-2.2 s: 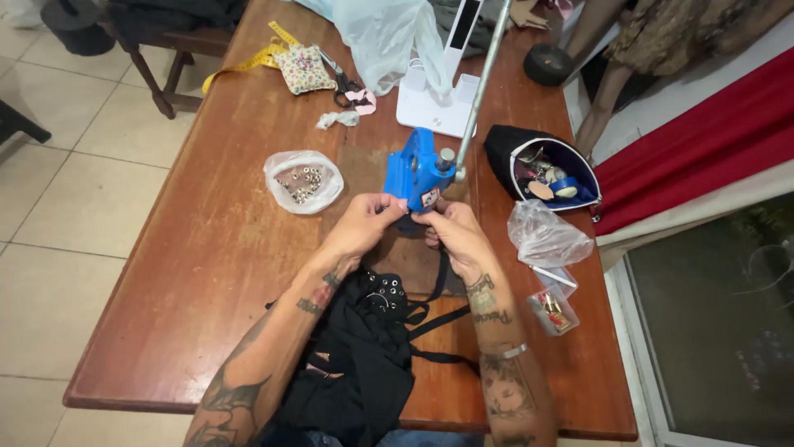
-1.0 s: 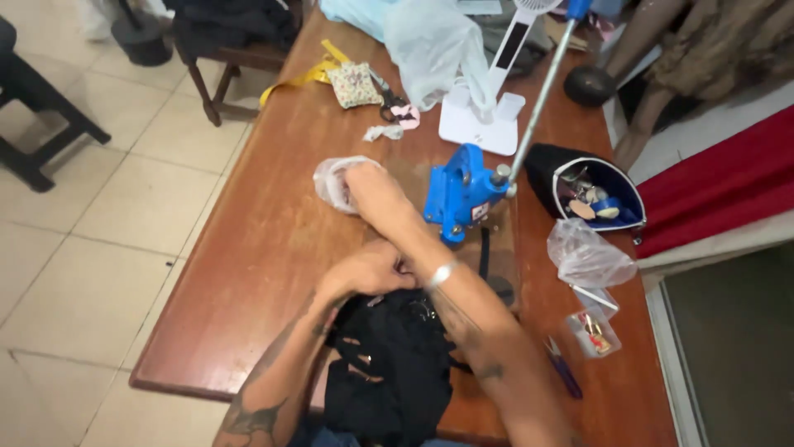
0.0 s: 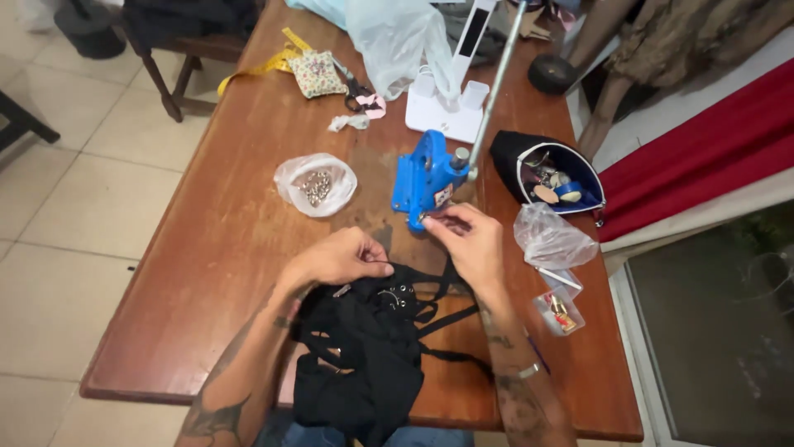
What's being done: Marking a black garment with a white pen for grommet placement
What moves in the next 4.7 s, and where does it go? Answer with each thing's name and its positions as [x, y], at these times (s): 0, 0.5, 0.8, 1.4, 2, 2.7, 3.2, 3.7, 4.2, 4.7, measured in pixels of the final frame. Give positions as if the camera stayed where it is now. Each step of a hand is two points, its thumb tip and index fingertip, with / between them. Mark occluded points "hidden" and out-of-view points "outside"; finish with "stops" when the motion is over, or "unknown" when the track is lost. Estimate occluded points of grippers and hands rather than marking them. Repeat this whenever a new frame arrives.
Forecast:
left hand: [387, 274]/[381, 276] [392, 276]/[391, 273] [404, 260]/[404, 259] [418, 212]/[414, 220] [414, 217]/[409, 221] [424, 220]/[422, 210] [423, 221]/[421, 213] [422, 221]/[419, 213] [422, 224]/[421, 213] [422, 219]/[424, 207]
right hand: [422, 222]/[432, 214] [434, 246]/[441, 233] [418, 257]/[413, 250] [434, 209]/[433, 215] [426, 213]/[428, 216] [425, 216]/[430, 221] [495, 212]/[502, 204] [475, 219]/[479, 217] [432, 218]/[432, 215] [429, 218]/[425, 214]

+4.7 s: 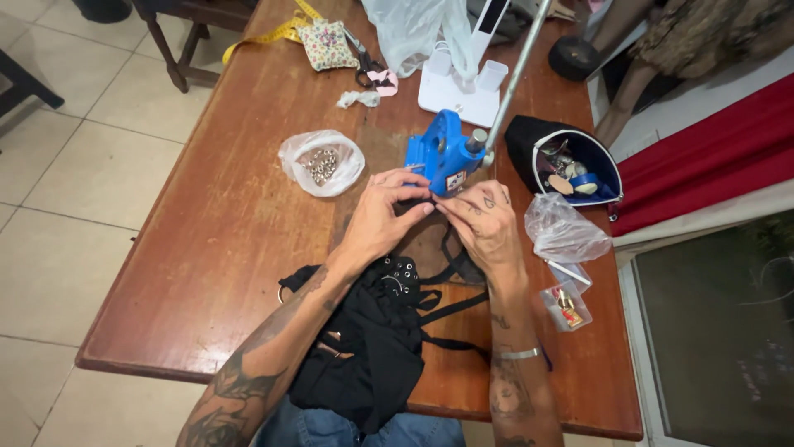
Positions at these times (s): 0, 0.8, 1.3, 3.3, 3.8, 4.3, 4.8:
metal lever of the blue grommet press: [519, 67] [519, 67] [519, 67] [518, 240] [476, 253] [498, 187] [534, 80]
left hand: [432, 206]/[435, 194] [433, 198]/[436, 191] [433, 198]/[437, 191] [428, 205]/[433, 196] [428, 214]/[431, 200] [429, 220]/[435, 201] [422, 194]/[409, 201]
right hand: [441, 207]/[436, 201] [441, 207]/[437, 203] [438, 198]/[449, 207] [547, 393]/[478, 354] [460, 354]/[438, 364] unknown

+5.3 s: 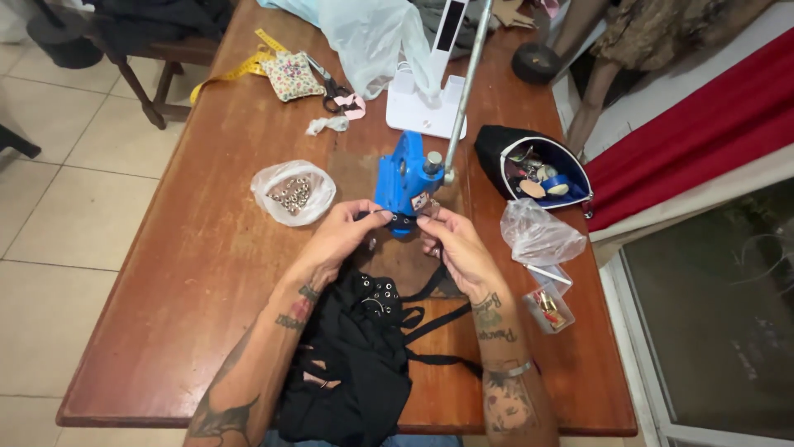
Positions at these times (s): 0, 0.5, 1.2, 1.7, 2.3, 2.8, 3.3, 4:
black garment with grommets: [350, 358] [352, 361] [350, 390] [294, 362] [279, 341] [281, 317] [281, 379] [606, 327]
left hand: [392, 215]/[387, 220] [406, 250]/[414, 233] [372, 293]/[362, 290] [360, 173]/[333, 183] [356, 271]/[360, 249] [346, 371]/[349, 364] [461, 251]/[459, 211] [454, 202]/[415, 204]
right hand: [415, 217]/[417, 217] [417, 245]/[419, 224] [494, 271]/[509, 261] [687, 228]/[740, 231] [452, 249]/[456, 245] [457, 261]/[471, 247] [496, 236]/[532, 210] [707, 214]/[676, 198]

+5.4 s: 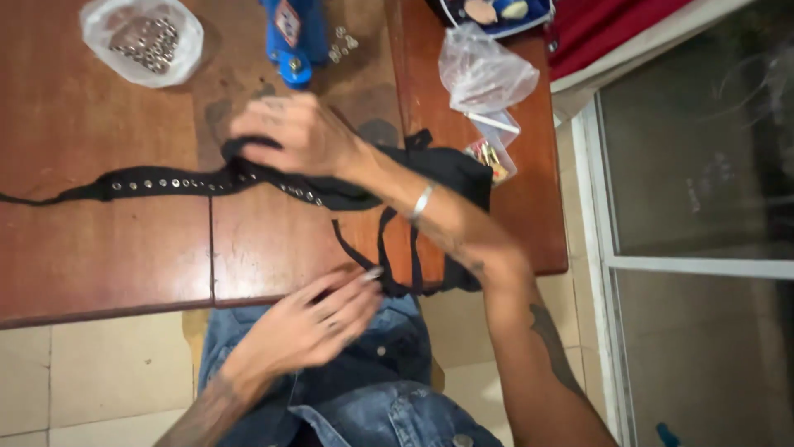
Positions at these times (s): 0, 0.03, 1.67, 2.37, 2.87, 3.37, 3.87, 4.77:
black garment with grommets: [385, 184] [381, 187] hidden [278, 123] [380, 130] [409, 210] [405, 217] [406, 217]
purple thread snips: hidden hidden [420, 75] hidden hidden [428, 99] stops
left hand: [352, 317]/[371, 300] [367, 319]/[390, 301] unknown
right hand: [235, 149]/[237, 135] [232, 145]/[233, 130] [401, 134]/[397, 117] [567, 214]/[522, 185] [549, 161]/[551, 122] [566, 244]/[529, 212] [343, 244]/[315, 242] [327, 261]/[296, 218]

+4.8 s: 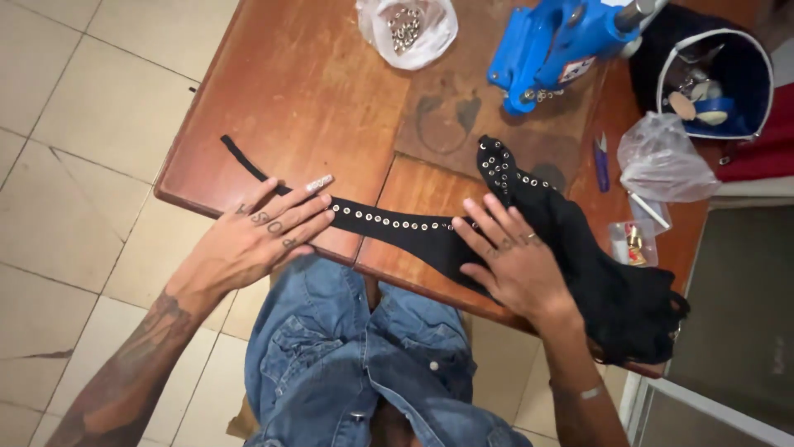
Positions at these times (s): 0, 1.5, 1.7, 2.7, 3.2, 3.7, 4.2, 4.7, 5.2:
black garment with grommets: [564, 267] [524, 254] stops
white marking pen: [648, 210] hidden [538, 198] [363, 218] [393, 215] [379, 212] [364, 212] stops
left hand: [319, 249]/[336, 212] [275, 253]/[282, 213] [289, 250]/[305, 216] [278, 225]/[308, 208] [317, 216]/[318, 211] [320, 218]/[320, 202] stops
right hand: [455, 269]/[449, 220] [709, 211]/[704, 213] [544, 217]/[557, 204] [349, 220]/[346, 214] [380, 209]/[387, 201] [368, 212]/[370, 204] [355, 214]/[354, 206] [346, 213]/[346, 210] [352, 213]/[353, 207]

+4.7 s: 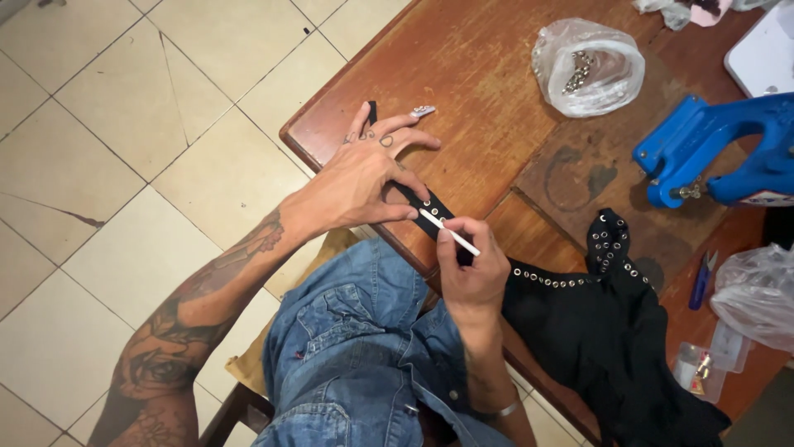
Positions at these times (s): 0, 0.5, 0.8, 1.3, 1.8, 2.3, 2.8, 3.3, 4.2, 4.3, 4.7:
white marking pen: [449, 232] [454, 232] [451, 231] [468, 237] [472, 234] [465, 225] [459, 223] [455, 230] [466, 233] [464, 232] [459, 235]
right hand: [447, 228]/[448, 225] [452, 230]/[454, 224] [446, 227]/[449, 223] [463, 231]/[464, 227] [471, 225]/[466, 227] [456, 218]/[458, 211] [453, 217]/[450, 212] [450, 225]/[448, 221] [458, 224]/[455, 224] [458, 224]/[455, 223] [451, 225]/[451, 225]

